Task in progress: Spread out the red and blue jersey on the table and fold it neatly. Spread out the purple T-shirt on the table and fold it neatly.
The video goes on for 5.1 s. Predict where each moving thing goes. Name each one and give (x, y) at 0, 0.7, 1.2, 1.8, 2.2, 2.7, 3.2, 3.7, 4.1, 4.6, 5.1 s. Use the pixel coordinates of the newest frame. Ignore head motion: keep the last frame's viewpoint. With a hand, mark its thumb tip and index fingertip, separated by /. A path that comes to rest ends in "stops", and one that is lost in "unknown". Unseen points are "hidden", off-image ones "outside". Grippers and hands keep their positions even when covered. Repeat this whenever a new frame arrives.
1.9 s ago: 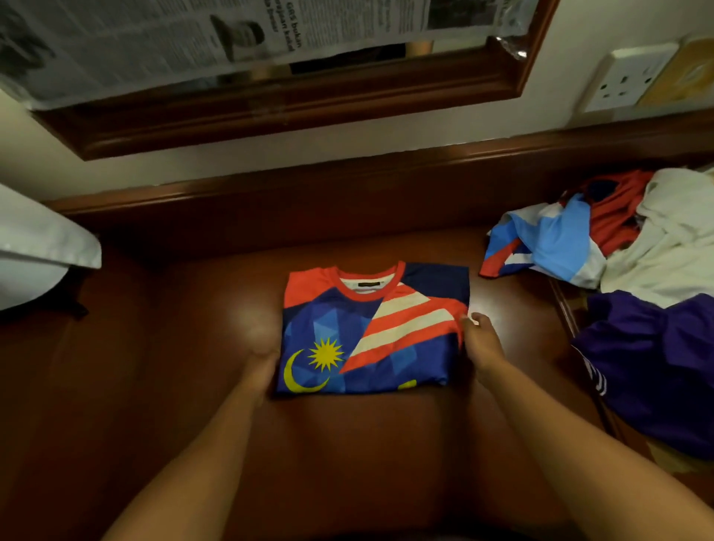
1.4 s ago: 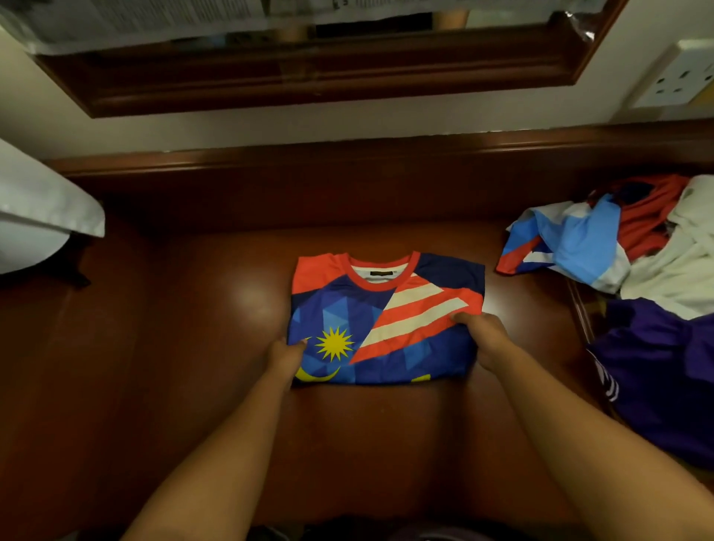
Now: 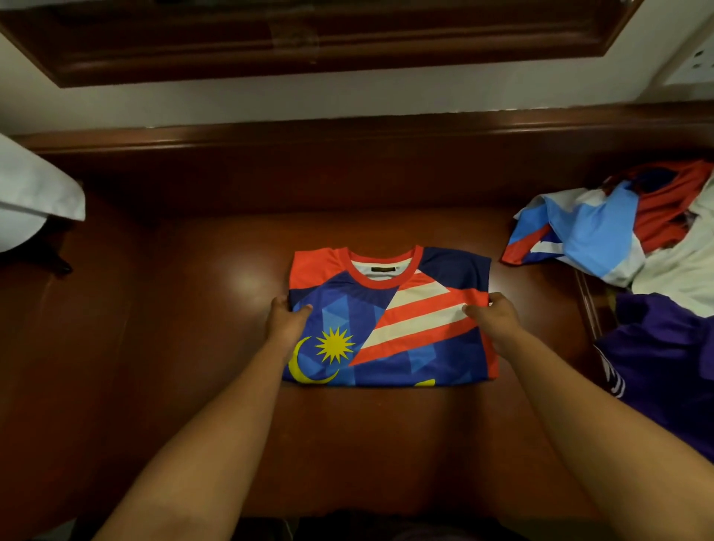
red and blue jersey: (388, 319) (384, 326) (316, 312) (245, 271) (253, 271) stops
purple T-shirt: (664, 366) (664, 366) (664, 366) (664, 366) (664, 366) (664, 366) (664, 366) (664, 366) (664, 366) (674, 374) outside
left hand: (311, 307)/(299, 304) (301, 325)/(301, 294) (213, 324)/(208, 289) (140, 275)/(138, 243) (185, 306)/(184, 291) (184, 309)/(184, 289) (202, 309)/(195, 285) (365, 358)/(357, 326) (621, 426)/(599, 379) (711, 352)/(652, 320) outside
right hand: (466, 307)/(477, 301) (471, 314)/(465, 276) (389, 289)/(384, 253) (296, 255)/(299, 225) (259, 293)/(278, 264) (262, 300)/(283, 271) (283, 306)/(304, 280) (470, 387)/(490, 357) outside outside outside

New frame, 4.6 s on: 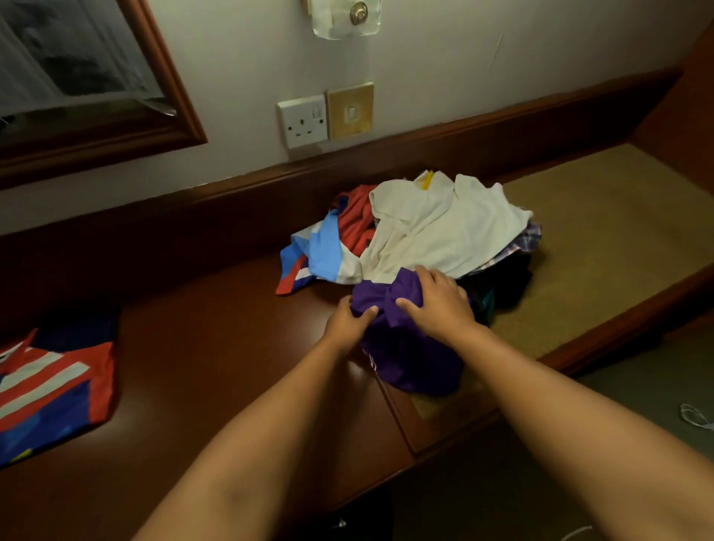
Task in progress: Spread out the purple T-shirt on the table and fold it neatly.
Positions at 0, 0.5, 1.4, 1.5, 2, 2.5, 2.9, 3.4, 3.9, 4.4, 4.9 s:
purple T-shirt: (406, 332) (427, 298) (359, 421) (240, 510) outside outside hidden hidden outside outside hidden
left hand: (381, 307)/(362, 299) (366, 234)/(375, 236) unknown
right hand: (398, 298)/(418, 267) (485, 232)/(481, 235) outside/(379, 432) outside unknown

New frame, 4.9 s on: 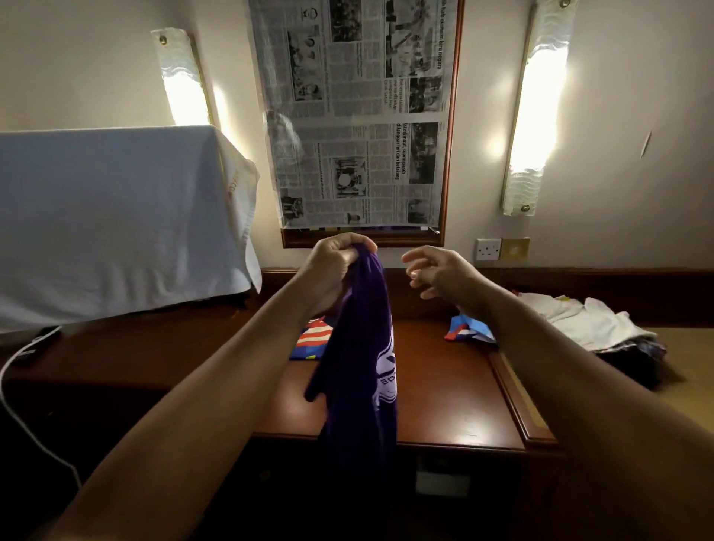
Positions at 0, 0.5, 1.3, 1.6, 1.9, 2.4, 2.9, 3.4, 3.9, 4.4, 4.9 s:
purple T-shirt: (361, 363) (329, 357) (387, 383) (398, 377) (391, 394) (377, 433) (394, 415) (404, 374) (402, 374) (401, 368) (403, 377)
left hand: (355, 255)/(374, 249) (340, 219)/(345, 221) (302, 245)/(300, 251) (306, 253)/(308, 259) (311, 270)/(307, 284) (298, 327)/(294, 341) (332, 342)/(326, 346) (340, 317)/(339, 324) (343, 316)/(339, 323) (356, 319)/(354, 318) (366, 372)/(363, 363)
right hand: (415, 271)/(404, 262) (323, 346)/(331, 348) (448, 309)/(431, 307) (464, 266)/(465, 273) (474, 322)/(470, 310) (473, 339)/(472, 341) (498, 355)/(487, 347) (478, 326)/(478, 327) (461, 326)/(461, 328) (446, 323)/(449, 321) (432, 375)/(435, 369)

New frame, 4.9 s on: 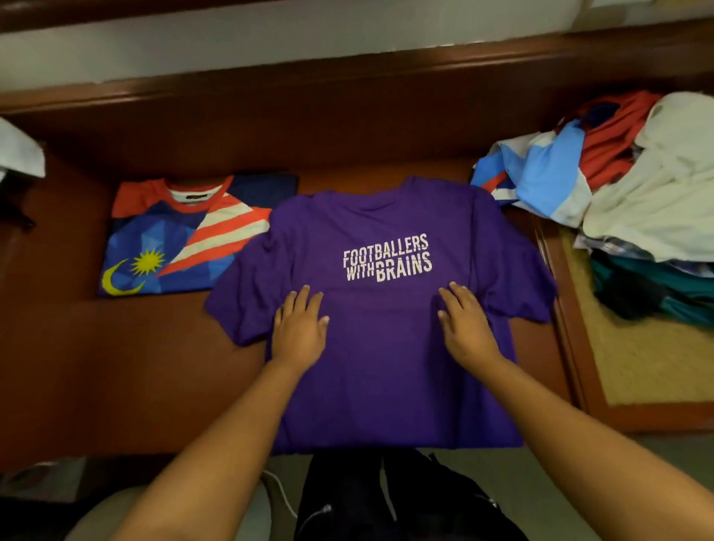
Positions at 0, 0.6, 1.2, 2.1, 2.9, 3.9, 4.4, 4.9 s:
purple T-shirt: (388, 312) (387, 332) (392, 361) (394, 356) (409, 315) (408, 318) stops
left hand: (324, 316)/(316, 292) (284, 422)/(274, 416) (244, 431)/(238, 423) (338, 378)/(327, 354) (370, 246)/(354, 221) (478, 226)/(486, 211) (445, 243)/(445, 221) (301, 305)/(279, 285)
right hand: (441, 312)/(444, 291) (514, 412)/(516, 408) (566, 421)/(570, 407) (511, 362)/(516, 346) (565, 237)/(567, 224) (599, 245)/(607, 239) (560, 261)/(559, 243) (439, 253)/(445, 231)

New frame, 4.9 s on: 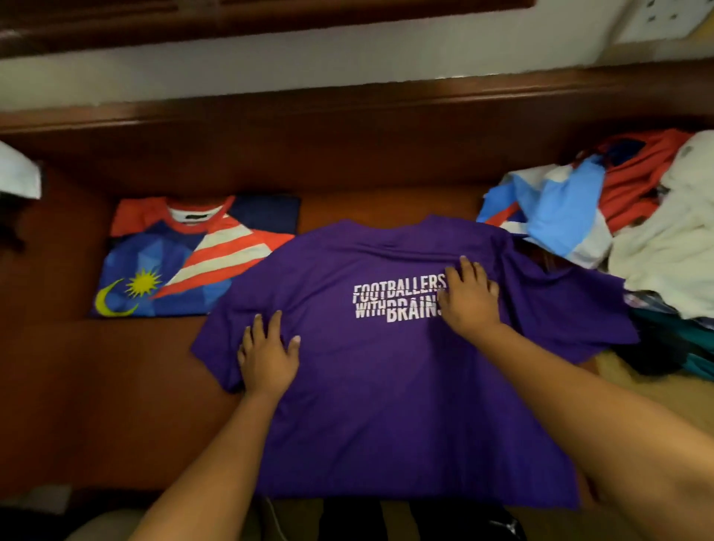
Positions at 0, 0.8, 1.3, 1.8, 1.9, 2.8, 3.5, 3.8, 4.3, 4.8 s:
purple T-shirt: (407, 357) (352, 355) (381, 358) (389, 354) (393, 359) (397, 359) (397, 359) (397, 359) (397, 359) (392, 351)
left hand: (295, 336)/(274, 314) (151, 288)/(153, 279) (245, 343)/(242, 322) (258, 443)/(244, 433) (252, 447)/(248, 442) (294, 445)/(283, 407) (318, 319)/(312, 287) (330, 274)/(318, 245) (248, 290)/(232, 277) (195, 347)/(187, 349)
right hand: (443, 288)/(450, 264) (312, 255)/(322, 228) (380, 316)/(397, 298) (541, 463)/(562, 444) (551, 459)/(573, 451) (438, 442)/(451, 401) (407, 310)/(423, 281) (406, 272)/(421, 244) (343, 261)/(351, 236) (213, 282)/(205, 269)

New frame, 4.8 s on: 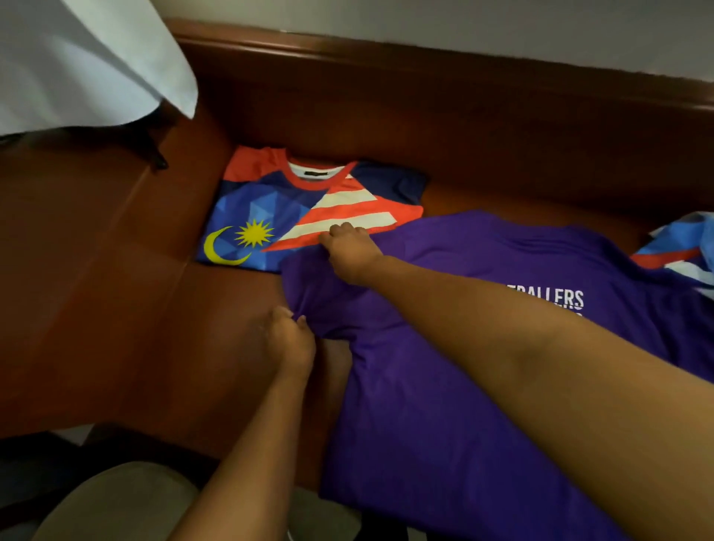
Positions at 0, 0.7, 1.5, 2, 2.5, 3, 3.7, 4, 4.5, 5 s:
purple T-shirt: (502, 379) (562, 401) (536, 397) (545, 394) (546, 401) (546, 401) (583, 379) (617, 386) (548, 405) (539, 395)
left hand: (297, 318)/(286, 317) (470, 370)/(472, 325) (416, 247)/(414, 237) (424, 234)/(414, 229) (423, 275)/(417, 239) (480, 284)/(478, 253) outside outside (530, 283)/(527, 275) (574, 311)/(544, 287)
right hand: (332, 253)/(324, 237) (484, 255)/(474, 240) (478, 301)/(484, 308) (522, 290)/(527, 280) (462, 316)/(482, 288) (553, 336)/(568, 319) outside outside (579, 421)/(564, 381) (661, 324)/(647, 302)

